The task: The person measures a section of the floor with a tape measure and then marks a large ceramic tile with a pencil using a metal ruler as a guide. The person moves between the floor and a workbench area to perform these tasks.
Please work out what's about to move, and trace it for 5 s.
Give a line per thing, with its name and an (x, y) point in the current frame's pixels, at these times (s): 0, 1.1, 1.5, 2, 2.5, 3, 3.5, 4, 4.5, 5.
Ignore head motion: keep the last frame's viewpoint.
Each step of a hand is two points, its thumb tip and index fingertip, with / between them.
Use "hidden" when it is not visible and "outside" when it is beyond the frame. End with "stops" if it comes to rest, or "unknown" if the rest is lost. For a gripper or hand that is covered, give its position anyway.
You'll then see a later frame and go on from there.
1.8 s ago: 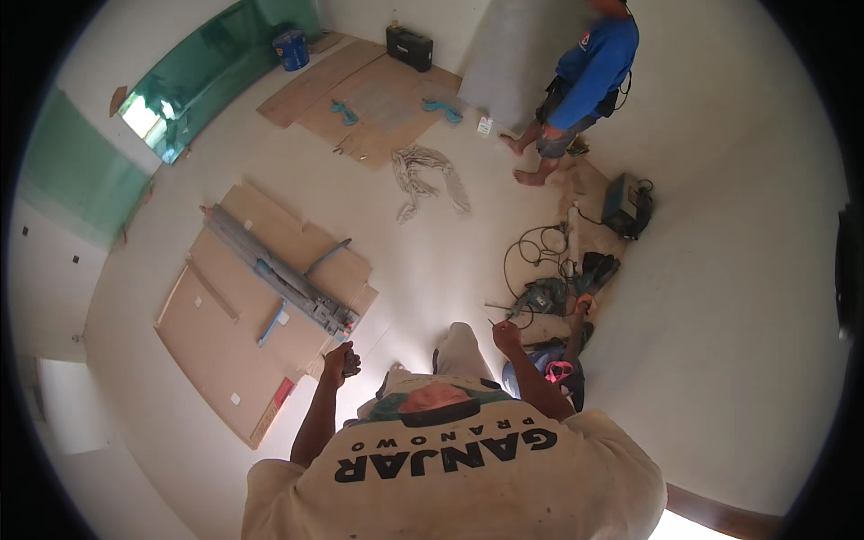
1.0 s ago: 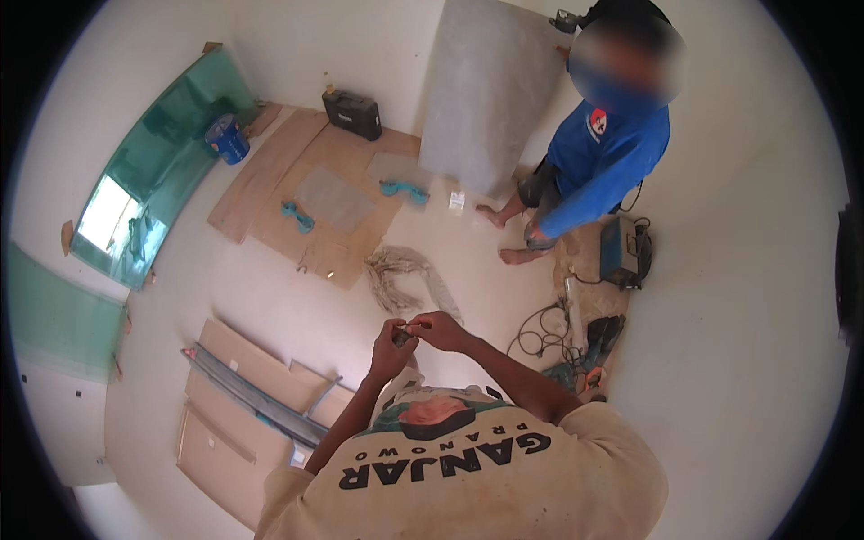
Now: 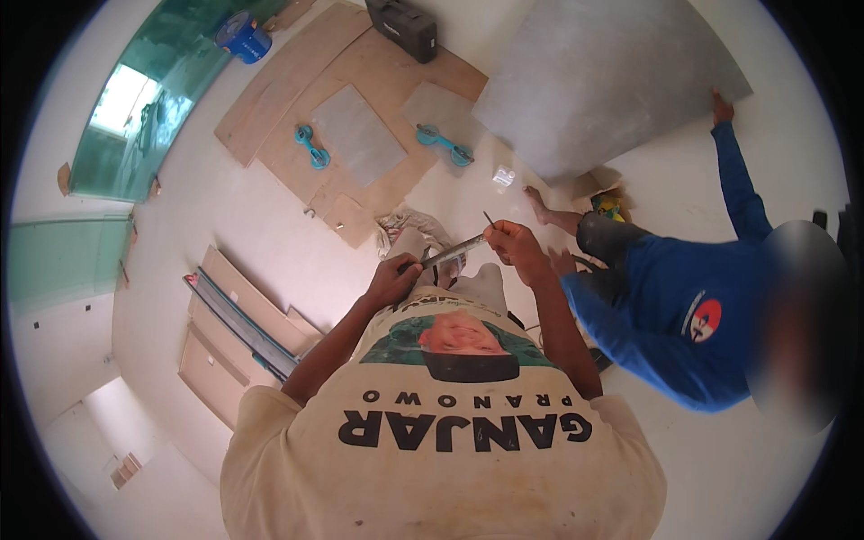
tape measure: (413, 266) (451, 107) (514, 36) (527, 4) outside outside (544, 9) (544, 10) (540, 19) (545, 11)
pencil: (490, 221) (530, 89) (581, 6) outside outside outside outside (588, 12) (579, 15) (572, 14)
left hand: (418, 269)/(416, 267) (459, 106)/(458, 114) (520, 41)/(518, 48) (537, 12)/(534, 22) (544, 11)/(542, 20) (549, 14)/(545, 22) (551, 6)/(543, 4) (546, 5)/(545, 8) (544, 19)/(541, 16) (543, 17)/(545, 3)
right hand: (486, 233)/(487, 241) (524, 93)/(522, 97) (568, 6)/(569, 10) outside outside outside outside (578, 10)/(587, 1) (572, 8)/(571, 6) (557, 4)/(561, 4)

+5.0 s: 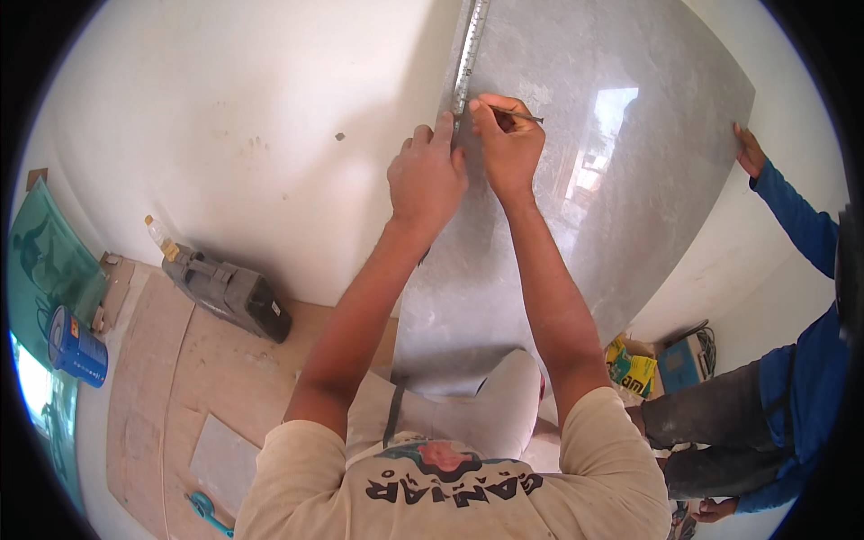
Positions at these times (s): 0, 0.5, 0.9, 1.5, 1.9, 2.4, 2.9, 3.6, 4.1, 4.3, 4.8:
tape measure: (452, 139) (456, 131) (456, 130) (457, 127) (459, 120) stops
pencil: (514, 113) (496, 114) (490, 114) (490, 114) (498, 116) (495, 120) (494, 124) (498, 123) (501, 126) (499, 127) (493, 124)

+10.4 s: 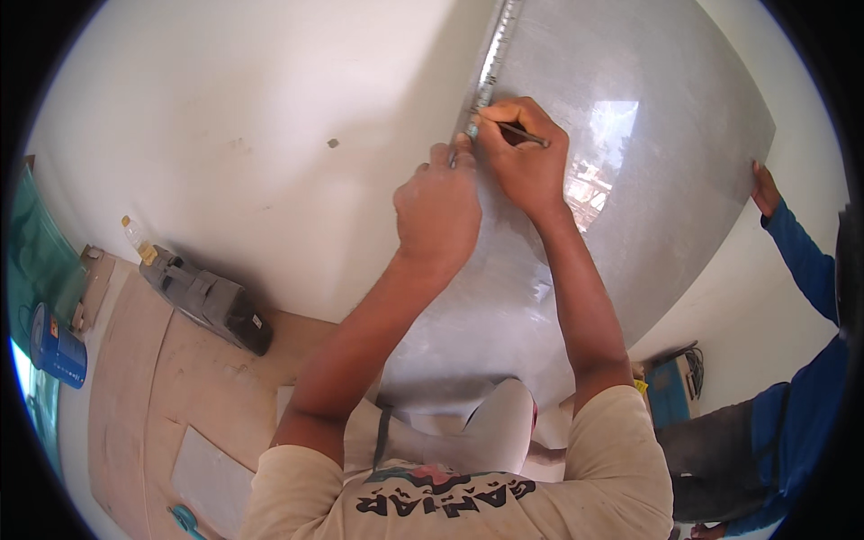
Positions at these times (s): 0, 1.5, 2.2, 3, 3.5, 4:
tape measure: (466, 143) (431, 217) (429, 226) (442, 233) (450, 237) (445, 230)
pencil: (514, 130) (522, 118) (500, 118) (497, 118) (504, 120) (489, 113)
left hand: (457, 175)/(455, 144) (433, 161)/(430, 176) (421, 162)/(436, 183) (426, 170)/(438, 193) (422, 174)/(440, 196) (414, 170)/(432, 191)
right hand: (484, 120)/(488, 116) (515, 122)/(512, 111) (498, 122)/(495, 115) (494, 120)/(492, 115) (500, 121)/(500, 115) (490, 115)/(491, 115)

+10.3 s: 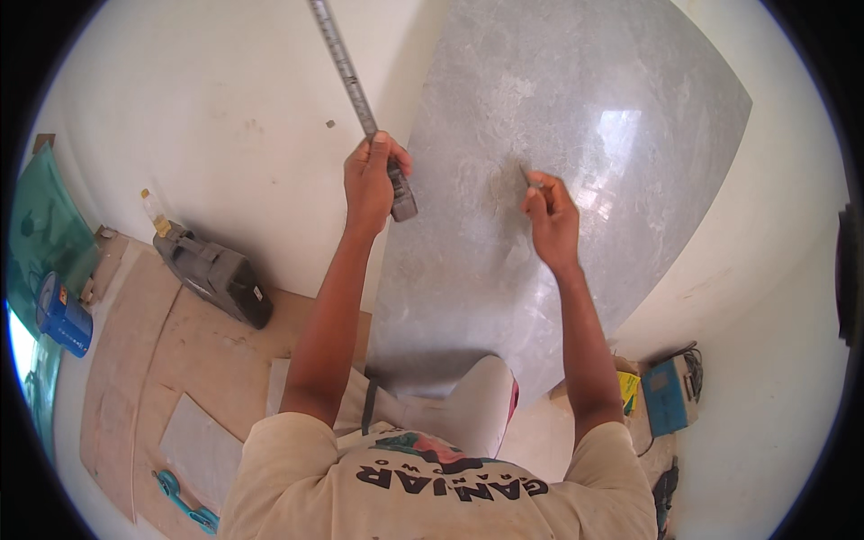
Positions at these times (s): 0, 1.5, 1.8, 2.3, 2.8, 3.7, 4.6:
tape measure: (401, 193) (411, 188) (412, 188) (404, 184) (382, 206) (615, 424) (672, 311)
pencil: (531, 182) (475, 246) (482, 248) (488, 259) (528, 265) (743, 319) (726, 207)
left hand: (386, 135)/(401, 160) (425, 125)/(423, 152) (428, 126)/(423, 152) (421, 121)/(416, 147) (379, 148)/(381, 179) (629, 337)/(610, 382) (675, 278)/(669, 301)
right hand: (531, 191)/(529, 181) (480, 257)/(480, 249) (486, 260)/(485, 251) (489, 265)/(487, 255) (533, 273)/(526, 264) (746, 323)/(737, 331) (725, 207)/(719, 209)

